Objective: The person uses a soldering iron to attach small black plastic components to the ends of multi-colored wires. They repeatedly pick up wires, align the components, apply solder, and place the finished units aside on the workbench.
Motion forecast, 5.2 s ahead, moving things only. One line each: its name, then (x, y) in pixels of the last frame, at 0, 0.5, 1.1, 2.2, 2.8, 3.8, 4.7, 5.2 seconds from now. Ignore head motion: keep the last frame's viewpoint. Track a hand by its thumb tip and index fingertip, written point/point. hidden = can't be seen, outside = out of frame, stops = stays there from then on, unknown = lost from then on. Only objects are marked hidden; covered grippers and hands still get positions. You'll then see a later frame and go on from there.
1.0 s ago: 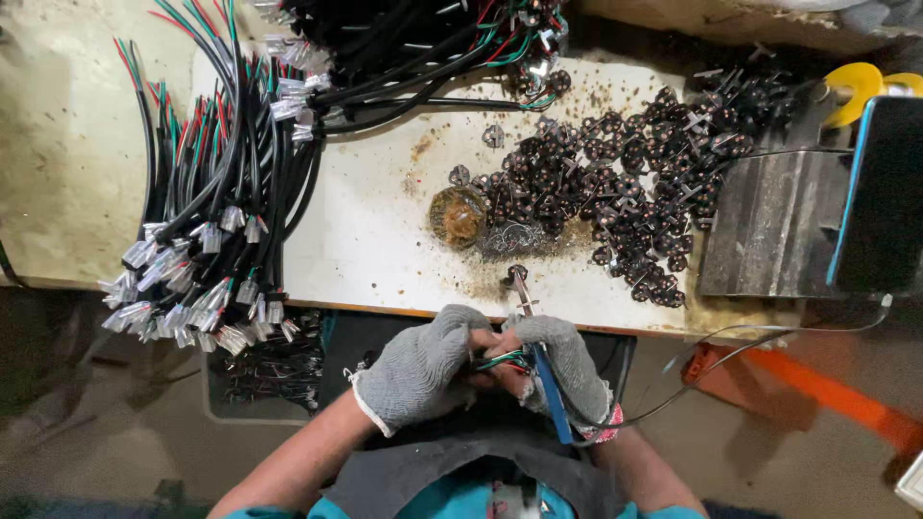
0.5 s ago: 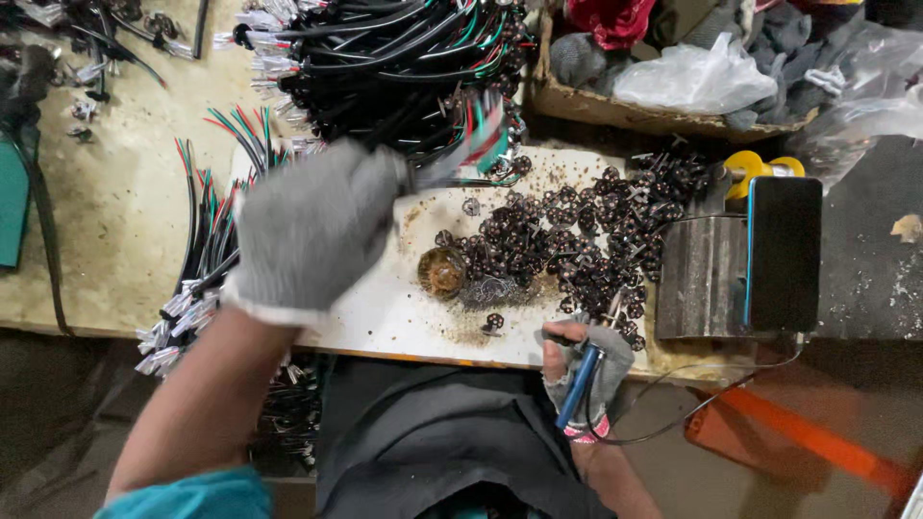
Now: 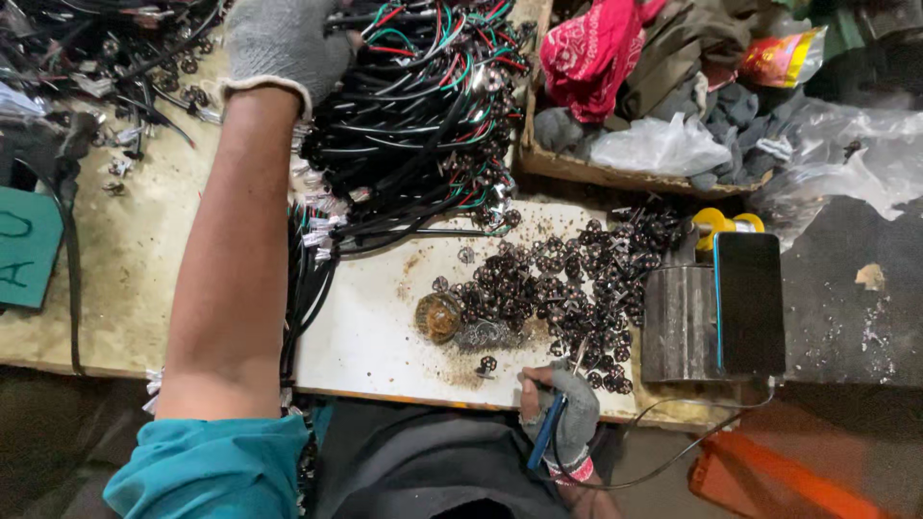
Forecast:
blue-handled soldering iron: (554, 414) (547, 416) (547, 411) (609, 364) (595, 273) (584, 277) stops
small bunch of black cables with colored wires: (387, 125) outside hidden hidden hidden hidden hidden hidden
large bundle of black cables with soldered components: (411, 127) (411, 127) (411, 127) (411, 127) (411, 127) (393, 93) (395, 103) (393, 110)
right hand: (530, 379)/(533, 372) (524, 373)/(529, 368) (521, 363)/(527, 359) (603, 336)/(600, 316) (636, 272)/(568, 228) (420, 176)/(402, 208) (391, 173)/(374, 211) (425, 145)/(392, 131)

